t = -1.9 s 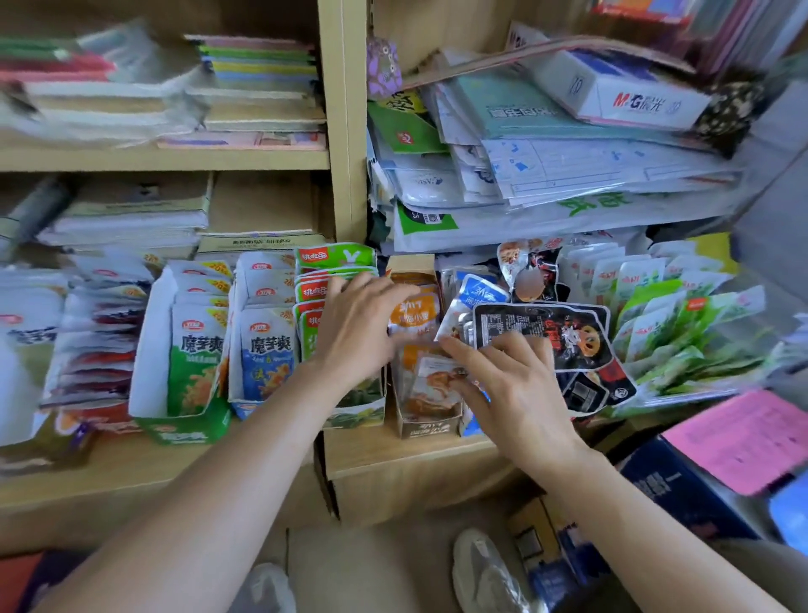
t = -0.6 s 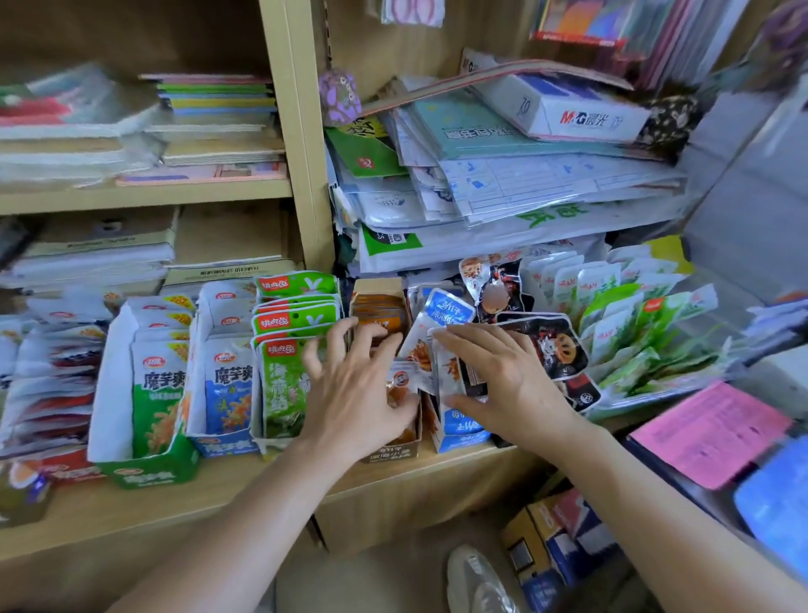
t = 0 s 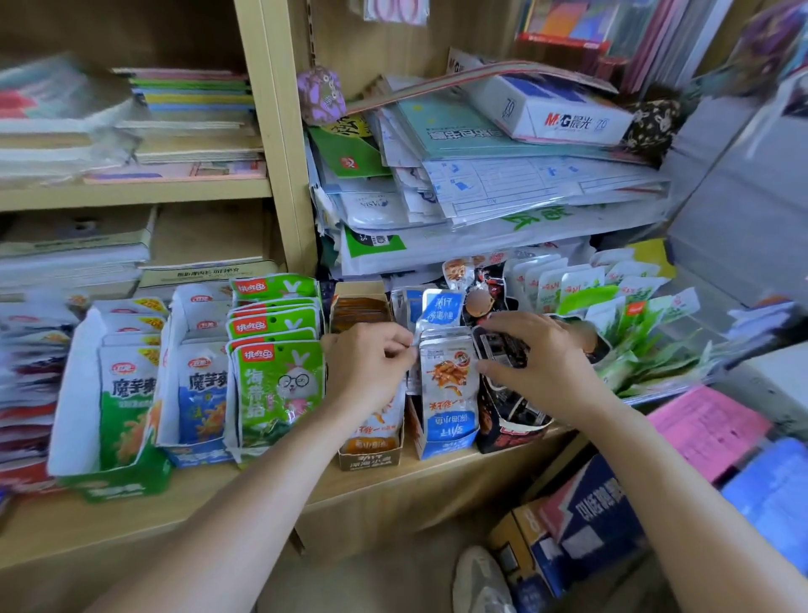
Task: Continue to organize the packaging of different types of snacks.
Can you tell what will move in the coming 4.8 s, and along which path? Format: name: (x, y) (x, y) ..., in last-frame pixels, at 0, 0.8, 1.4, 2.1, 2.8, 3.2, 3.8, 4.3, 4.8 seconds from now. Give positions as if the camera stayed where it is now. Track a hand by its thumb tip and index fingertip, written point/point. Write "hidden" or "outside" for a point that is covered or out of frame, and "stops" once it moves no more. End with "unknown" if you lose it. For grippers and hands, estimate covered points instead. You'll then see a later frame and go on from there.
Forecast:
bunch of blue and white snack packets: (448, 379) (448, 377) (461, 379) (464, 413) (461, 402) stops
blue and silver snack packet: (414, 307) (414, 307) (414, 307) (420, 336) (408, 305) (423, 318) (429, 326) (414, 304) (424, 319)
bunch of black snack packets: (549, 350) (560, 356) (557, 350) (569, 370) stops
left hand: (415, 343)/(417, 340) (415, 344)/(404, 303) (453, 388)/(440, 356) (430, 387)/(432, 325) (408, 310)/(401, 305) (425, 338)/(430, 317) (458, 361)/(449, 318) (410, 290)/(403, 299) (425, 325)/(432, 310)
right hand: (477, 364)/(481, 321) (446, 389)/(440, 309) (462, 405)/(457, 273) (485, 435)/(471, 387) (474, 414)/(472, 357) (473, 410)/(470, 356) (480, 417)/(475, 372) stops

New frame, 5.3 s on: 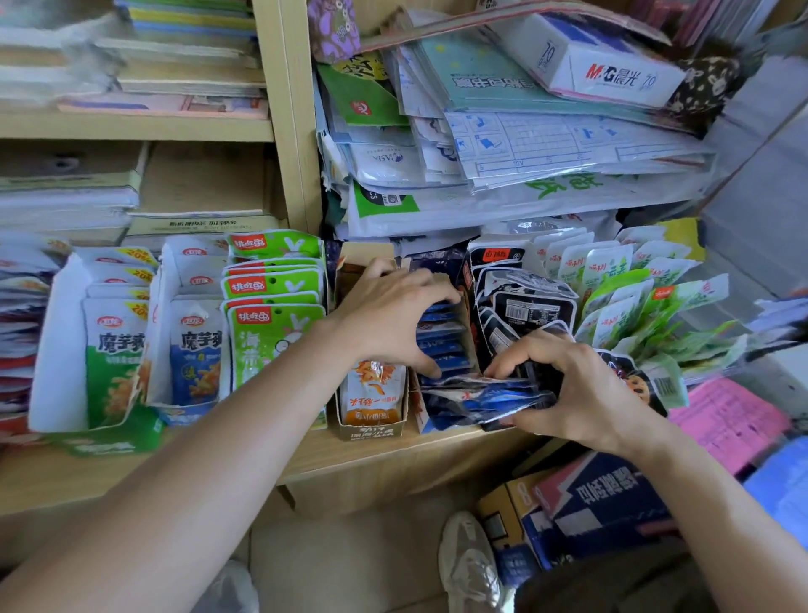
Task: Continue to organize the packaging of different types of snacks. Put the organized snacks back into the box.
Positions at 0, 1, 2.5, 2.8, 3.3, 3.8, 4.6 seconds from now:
bunch of blue and white snack packets: (480, 397) (464, 380) (451, 348) (452, 353) (446, 357) (441, 352) (442, 360)
blue and silver snack packet: (438, 313) (438, 290) (432, 268) stops
left hand: (445, 379)/(456, 299) (432, 339)/(450, 319) (422, 334)/(414, 304) (408, 329)/(411, 302) (441, 341)/(427, 289) (448, 378)/(456, 284) (456, 359)/(438, 283)
right hand: (504, 420)/(494, 378) (487, 380)/(497, 361) (467, 325)/(474, 279) (474, 332)/(483, 292) (466, 345)/(463, 316) (464, 376)/(451, 321) (465, 364)/(472, 291)

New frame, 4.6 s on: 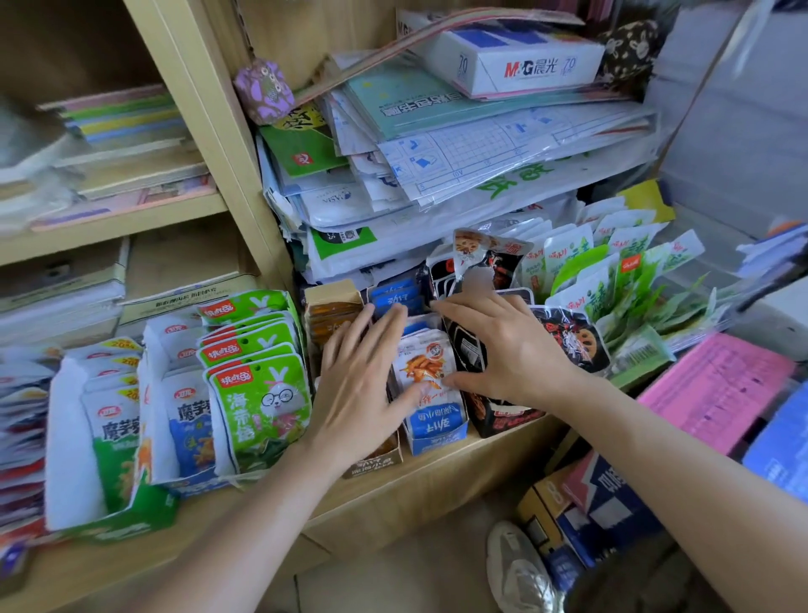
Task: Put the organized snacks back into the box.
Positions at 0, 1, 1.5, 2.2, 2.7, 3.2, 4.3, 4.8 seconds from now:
bunch of blue and white snack packets: (425, 379) (422, 377) (420, 366) (422, 370) (423, 383) (437, 412) stops
bunch of black snack packets: (564, 341) (564, 341) (564, 341) (564, 341) (516, 355) (542, 350) (509, 327) (498, 310)
left hand: (431, 377)/(401, 307) (431, 411)/(430, 377) (422, 388)/(400, 330) (420, 395)/(403, 337) (449, 403)/(446, 379) (538, 389)/(541, 333) (407, 290)/(400, 302) (462, 325)/(466, 307)
right hand: (444, 380)/(436, 307) (463, 349)/(446, 324) (429, 399)/(415, 328) (429, 380)/(412, 322) (495, 357)/(487, 335) (602, 368)/(604, 349) (547, 305)/(557, 320) (554, 304)/(556, 294)

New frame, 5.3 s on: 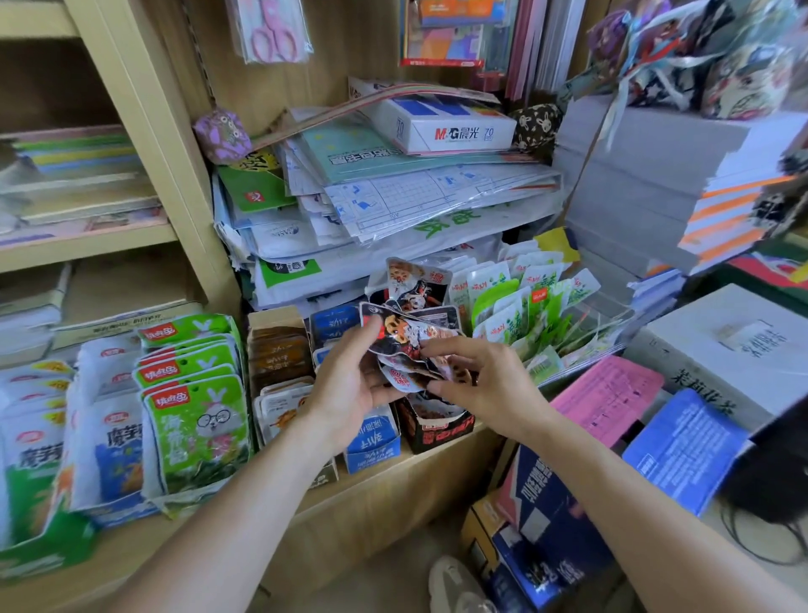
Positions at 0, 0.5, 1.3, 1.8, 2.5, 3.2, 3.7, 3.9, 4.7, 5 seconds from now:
bunch of black snack packets: (410, 348) (390, 352) (403, 334) (422, 342) (390, 335) (322, 323) (314, 323) (328, 324) (409, 338) (432, 355)
left hand: (385, 322)/(402, 329) (393, 363)/(377, 332) (376, 349)/(353, 316) (401, 351)/(398, 327) (402, 335)/(379, 307) (330, 320)/(300, 292) (321, 323)/(292, 294) (330, 318)/(304, 294) (417, 347)/(385, 307) (450, 376)/(425, 335)
right hand: (428, 382)/(422, 350) (409, 372)/(416, 318) (471, 317)/(486, 313) (452, 315)/(473, 292) (395, 348)/(417, 327) (436, 377)/(427, 323) (405, 372)/(406, 320) (414, 378)/(407, 319) (440, 325)/(421, 301) (449, 307)/(436, 299)

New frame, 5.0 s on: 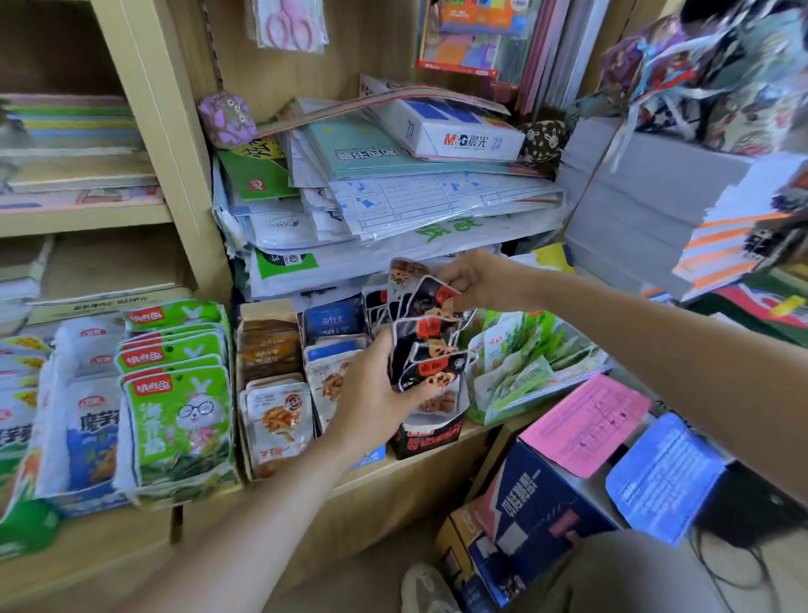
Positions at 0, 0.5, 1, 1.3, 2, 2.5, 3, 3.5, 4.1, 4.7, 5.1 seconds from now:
bunch of black snack packets: (427, 360) (434, 370) (429, 373) (433, 376) (423, 386) (428, 380) (424, 385) (428, 385) stops
black and white snack packet: (417, 288) (417, 286) (417, 286) (417, 286) (417, 286) (417, 286) (417, 286) (417, 286) (417, 286) (412, 310) (418, 323)
left hand: (444, 383)/(422, 340) (435, 392)/(407, 335) (426, 400)/(398, 347) (426, 394)/(410, 331) (434, 407)/(398, 353) (429, 380)/(405, 333) (419, 374)/(402, 359) (422, 357)/(394, 288) (414, 326)/(410, 348) (414, 296)/(409, 249) (426, 307)/(421, 306)
right hand: (446, 313)/(435, 304) (445, 344)/(428, 296) (456, 394)/(455, 333) (465, 388)/(455, 330) (454, 369)/(426, 368) (445, 334)/(451, 302) (424, 386)/(413, 334) (427, 382)/(412, 341) (438, 392)/(429, 306) (441, 393)/(432, 340) (441, 392)/(435, 337)

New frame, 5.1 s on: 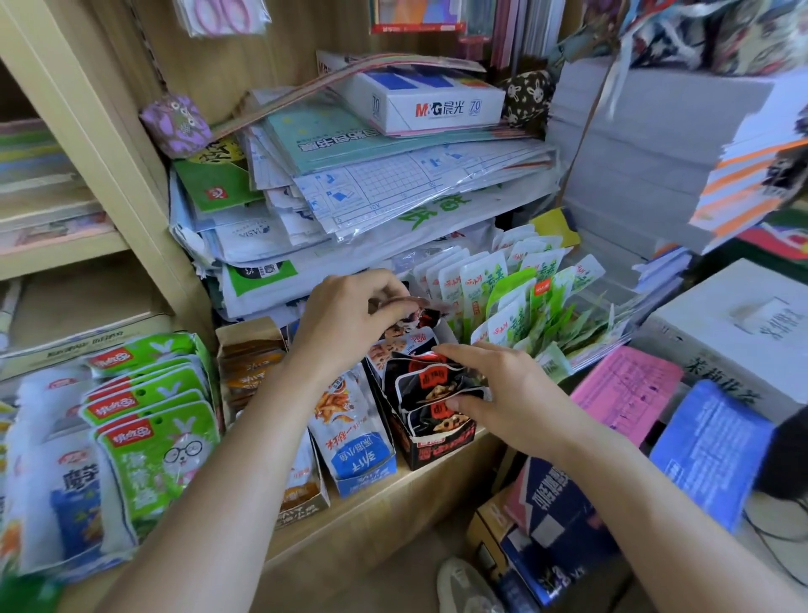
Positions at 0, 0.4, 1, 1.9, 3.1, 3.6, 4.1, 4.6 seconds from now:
bunch of black snack packets: (432, 396) (432, 396) (430, 404) (430, 413) (433, 413) (435, 412) (435, 412) (426, 404)
black and white snack packet: (407, 329) (406, 336) (409, 335) (395, 339) (417, 320) (414, 326) (412, 324) (405, 311)
left hand: (417, 305)/(411, 305) (398, 325)/(391, 333) (396, 314)/(406, 319) (406, 334)/(420, 353) (399, 321)/(424, 301) (409, 332)/(413, 297) (402, 317)/(392, 315) (393, 300)/(392, 293)
right hand: (445, 397)/(432, 337) (446, 399)/(431, 339) (433, 423)/(423, 359) (434, 434)/(423, 357) (440, 441)/(421, 369) (441, 443)/(423, 368) (444, 445)/(424, 371) (428, 433)/(408, 354)

